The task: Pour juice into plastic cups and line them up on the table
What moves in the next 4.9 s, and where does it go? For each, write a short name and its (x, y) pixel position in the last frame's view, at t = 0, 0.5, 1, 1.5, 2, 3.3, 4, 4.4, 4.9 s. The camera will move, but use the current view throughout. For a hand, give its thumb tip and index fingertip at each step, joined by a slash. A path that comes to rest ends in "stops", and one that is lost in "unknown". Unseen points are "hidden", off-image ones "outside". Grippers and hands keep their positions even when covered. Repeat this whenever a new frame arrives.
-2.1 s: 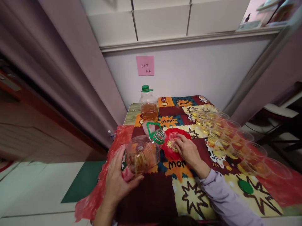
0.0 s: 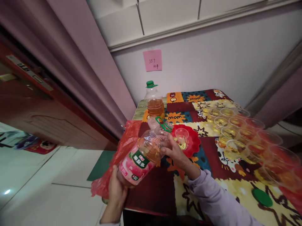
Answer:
open juice bottle with pink label: (143, 158) (143, 158) (141, 158) (140, 158) (141, 155) (141, 153) stops
left hand: (116, 163)/(122, 162) (121, 161)/(126, 159) (116, 158)/(125, 153) (115, 157)/(122, 153) (115, 153)/(123, 150) (116, 148)/(124, 146) (118, 146)/(124, 144) stops
right hand: (159, 148)/(158, 135) (165, 150)/(160, 132) (163, 158)/(159, 133) (162, 151)/(160, 135) unknown

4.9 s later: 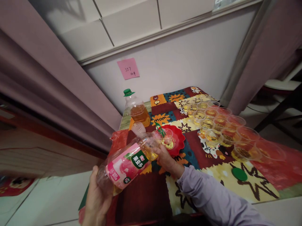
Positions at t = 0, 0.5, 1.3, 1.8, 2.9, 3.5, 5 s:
left hand: (102, 164)/(111, 157) (101, 163)/(110, 157) (102, 163)/(111, 156) (103, 163)/(112, 157) (103, 164)/(112, 159) (104, 164)/(113, 158) (132, 168)/(119, 151)
right hand: (151, 148)/(147, 139) (151, 147)/(147, 140) (151, 147)/(147, 140) (151, 148)/(147, 140) (151, 147)/(147, 141) (151, 147)/(147, 140) (143, 175)/(143, 141)

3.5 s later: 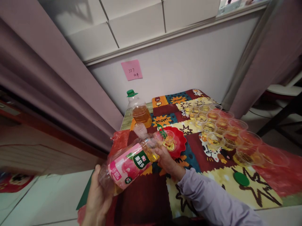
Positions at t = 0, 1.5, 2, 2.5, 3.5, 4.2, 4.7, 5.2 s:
open juice bottle with pink label: (131, 163) (135, 160) (134, 161) (133, 162) (129, 163) (128, 164) (130, 169) (130, 170)
clear plastic cup: (169, 139) (169, 139) (169, 139) (167, 139) (231, 156) (228, 157) (219, 159) (219, 159)
left hand: (105, 163)/(115, 158) (133, 169)/(121, 151) unknown
right hand: (152, 148)/(149, 141) (144, 176)/(145, 142) (169, 137)/(171, 128) (164, 142)/(170, 134) (226, 160)/(227, 140) (224, 157)/(225, 145) (155, 143)/(151, 139) (144, 133)/(144, 137)

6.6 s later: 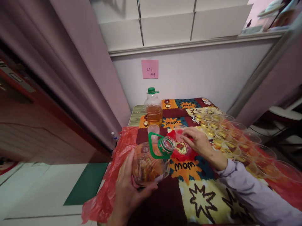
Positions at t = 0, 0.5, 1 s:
open juice bottle with pink label: (151, 163) (151, 160) (158, 161)
clear plastic cup: (180, 134) (182, 143) (185, 144)
left hand: (154, 181)/(132, 152) (154, 176)/(132, 149) (158, 175)/(138, 149)
right hand: (182, 135)/(183, 138) (181, 144)/(180, 139) (168, 176)/(163, 149)

